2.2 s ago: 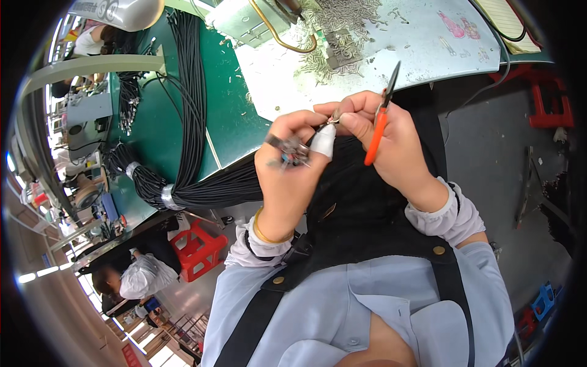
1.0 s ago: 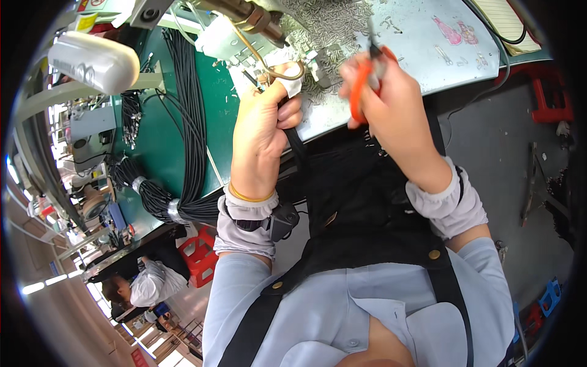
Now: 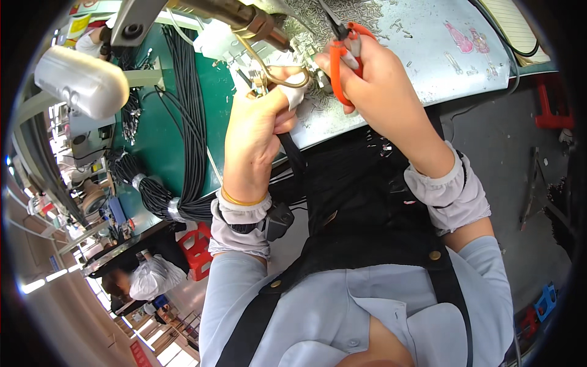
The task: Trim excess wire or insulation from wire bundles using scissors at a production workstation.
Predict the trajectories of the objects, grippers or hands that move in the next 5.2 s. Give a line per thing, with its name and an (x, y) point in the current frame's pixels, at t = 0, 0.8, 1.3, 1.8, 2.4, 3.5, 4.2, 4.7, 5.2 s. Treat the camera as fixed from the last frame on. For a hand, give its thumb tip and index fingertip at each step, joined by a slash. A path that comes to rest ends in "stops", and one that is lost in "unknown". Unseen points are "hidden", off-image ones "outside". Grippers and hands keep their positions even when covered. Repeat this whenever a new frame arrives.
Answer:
orange-handled scissors: (344, 46) (369, 122) (372, 164) (376, 127) (363, 198) (385, 165) (380, 142) (339, 41) (338, 42)
bunch of black cables with metal connectors: (260, 84) (303, 165) (274, 173) (283, 177) (276, 178) (277, 174) (259, 105) (258, 75) (257, 76)
left hand: (297, 81)/(297, 74) (336, 172)/(341, 145) (312, 166)/(315, 142) (313, 161)/(313, 146) (311, 175)/(317, 148) (322, 169)/(316, 153) (302, 104)/(301, 95) (291, 71)/(296, 69) (294, 72)/(295, 70)
right hand: (324, 62)/(329, 64) (334, 135)/(334, 125) (342, 126)/(338, 115) (340, 133)/(331, 132) (349, 155)/(337, 149) (342, 157)/(347, 155) (345, 149)/(366, 162) (322, 58)/(330, 63) (322, 60)/(330, 62)

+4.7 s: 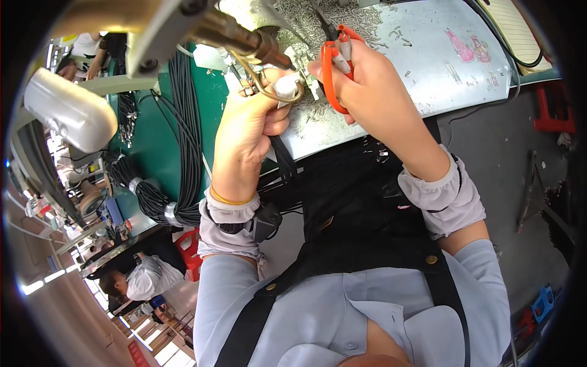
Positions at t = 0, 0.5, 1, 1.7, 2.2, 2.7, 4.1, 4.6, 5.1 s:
orange-handled scissors: (335, 50) (334, 51) (381, 116) (362, 167) (340, 152) (356, 201) (376, 191) (333, 221) (338, 176)
bunch of black cables with metal connectors: (252, 85) (251, 86) (251, 166) (265, 198) (285, 193) (280, 174) (299, 176) (249, 205) (248, 218)
left hand: (285, 81)/(290, 79) (289, 83)/(289, 80) (284, 153)/(298, 139) (305, 192)/(303, 176) (300, 169)/(302, 167) (312, 174)/(310, 164) (312, 194)/(310, 183) (288, 195)/(285, 183) (285, 200)/(273, 189)
right hand: (317, 69)/(326, 73) (318, 70)/(325, 72) (343, 130)/(339, 128) (317, 165)/(330, 172) (310, 166)/(327, 182) (333, 170)/(315, 167) (343, 169)/(331, 156) (307, 182)/(289, 188) (295, 191)/(292, 182)

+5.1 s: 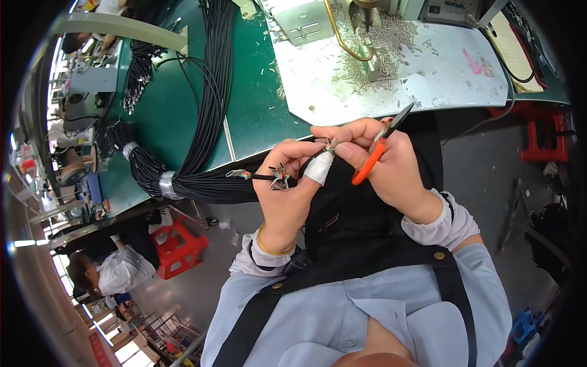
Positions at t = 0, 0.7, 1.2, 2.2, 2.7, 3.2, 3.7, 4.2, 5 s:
orange-handled scissors: (382, 140) (354, 160) (384, 151) (382, 47) (388, 53) (457, 140) (407, 125) (389, 188) (376, 162)
bunch of black cables with metal connectors: (280, 177) (280, 169) (299, 125) (311, 55) (309, 62) (319, 144) (306, 156) (300, 176) (298, 167)
left hand: (325, 162)/(316, 147) (324, 151)/(317, 141) (344, 120)/(339, 110) (343, 62)/(338, 61) (346, 71)/(342, 64) (355, 137)/(363, 117) (347, 167)/(352, 147) (342, 159)/(340, 139) (347, 154)/(341, 135)
right hand: (338, 153)/(337, 142) (335, 176)/(361, 165) (361, 154)/(376, 164) (369, 52)/(366, 58) (372, 58)/(372, 64) (418, 108)/(419, 109) (372, 138)/(366, 137) (367, 150)/(367, 138) (359, 171)/(381, 165)

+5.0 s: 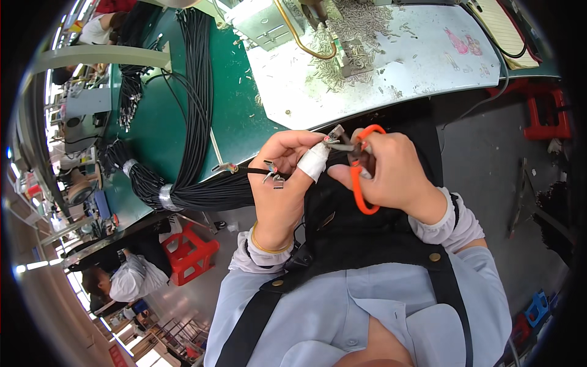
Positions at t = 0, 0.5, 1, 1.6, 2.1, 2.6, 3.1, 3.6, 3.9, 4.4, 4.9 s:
orange-handled scissors: (358, 158) (384, 126) (353, 34) (354, 37) (403, 91) (404, 114) (393, 129) (361, 41) (353, 35) (353, 38) (382, 62)
bunch of black cables with metal connectors: (274, 173) (270, 92) (278, 58) (274, 61) (275, 125) (283, 150) (279, 148) (278, 56) (279, 54) (276, 58) (288, 87)
left hand: (321, 155)/(314, 136) (314, 93)/(315, 84) (315, 55)/(311, 56) (318, 61)/(313, 56) (317, 130)/(330, 108) (327, 145)/(332, 130) (327, 138)/(323, 127) (314, 55)/(310, 54) (313, 54)/(307, 56) (314, 58)/(307, 57) (315, 95)/(324, 85)
right hand: (340, 169)/(364, 160) (352, 126)/(361, 138) (338, 43)/(342, 51) (340, 49)/(342, 54) (367, 89)/(360, 96) (360, 117)/(356, 129) (352, 122)/(348, 131) (347, 48)/(350, 53) (336, 46)/(341, 52) (337, 47)/(340, 52) (355, 68)/(353, 72)

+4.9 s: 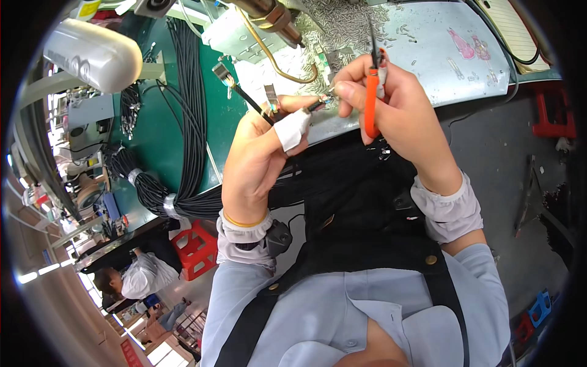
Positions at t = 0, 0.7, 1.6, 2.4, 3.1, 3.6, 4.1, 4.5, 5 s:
orange-handled scissors: (374, 78) (377, 123) (351, 193) (352, 167) (341, 40) (341, 40) (386, 120) (376, 166) (368, 142)
bunch of black cables with metal connectors: (272, 112) (285, 171) (281, 188) (267, 156) (264, 72) (262, 72) (273, 148) (313, 175) (281, 167)
left hand: (301, 119)/(311, 106) (315, 162)/(317, 145) (317, 168)/(310, 153) (310, 146)/(307, 132) (298, 73)/(297, 69) (300, 74)/(298, 67) (309, 134)/(323, 127) (336, 169)/(343, 153) (313, 160)/(304, 132)
right hand: (344, 87)/(343, 89) (341, 128)/(346, 136) (337, 162)/(335, 157) (334, 172)/(356, 181) (331, 56)/(330, 60) (332, 59)/(329, 61) (362, 103)/(367, 80) (338, 167)/(338, 149) (333, 127)/(330, 115)

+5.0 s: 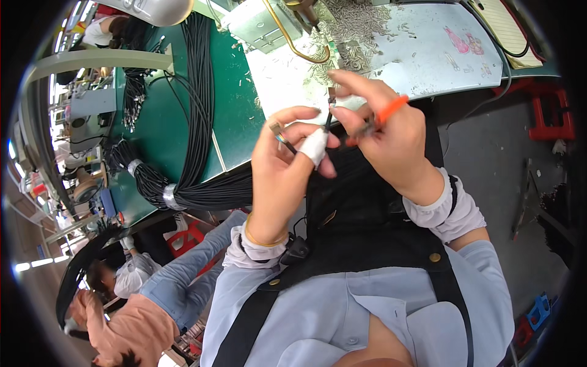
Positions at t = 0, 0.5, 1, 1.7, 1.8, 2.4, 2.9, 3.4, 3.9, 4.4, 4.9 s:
orange-handled scissors: (374, 121) (381, 156) (374, 139) (392, 135) (381, 144) (374, 140) (350, 36) (348, 42) (382, 83) (377, 148) (376, 129)
bunch of black cables with metal connectors: (290, 145) (273, 145) (303, 159) (283, 158) (275, 157) (275, 118) (277, 64) (276, 63) (283, 98) (327, 121) (311, 140)
left hand: (321, 140)/(312, 113) (303, 143)/(306, 119) (324, 150)/(323, 133) (326, 143)/(317, 128) (325, 143)/(317, 128) (320, 109)/(318, 97) (309, 57)/(311, 55) (308, 59)/(307, 59) (313, 93)/(314, 89) (324, 129)/(320, 116) (329, 137)/(322, 124)
right hand: (341, 108)/(339, 95) (340, 136)/(335, 121) (343, 130)/(344, 125) (346, 138)/(353, 133) (346, 149)/(360, 140) (350, 137)/(365, 149) (336, 47)/(340, 57) (337, 54)/(348, 60) (353, 77)/(361, 76) (350, 119)/(347, 102) (344, 124)/(347, 121)

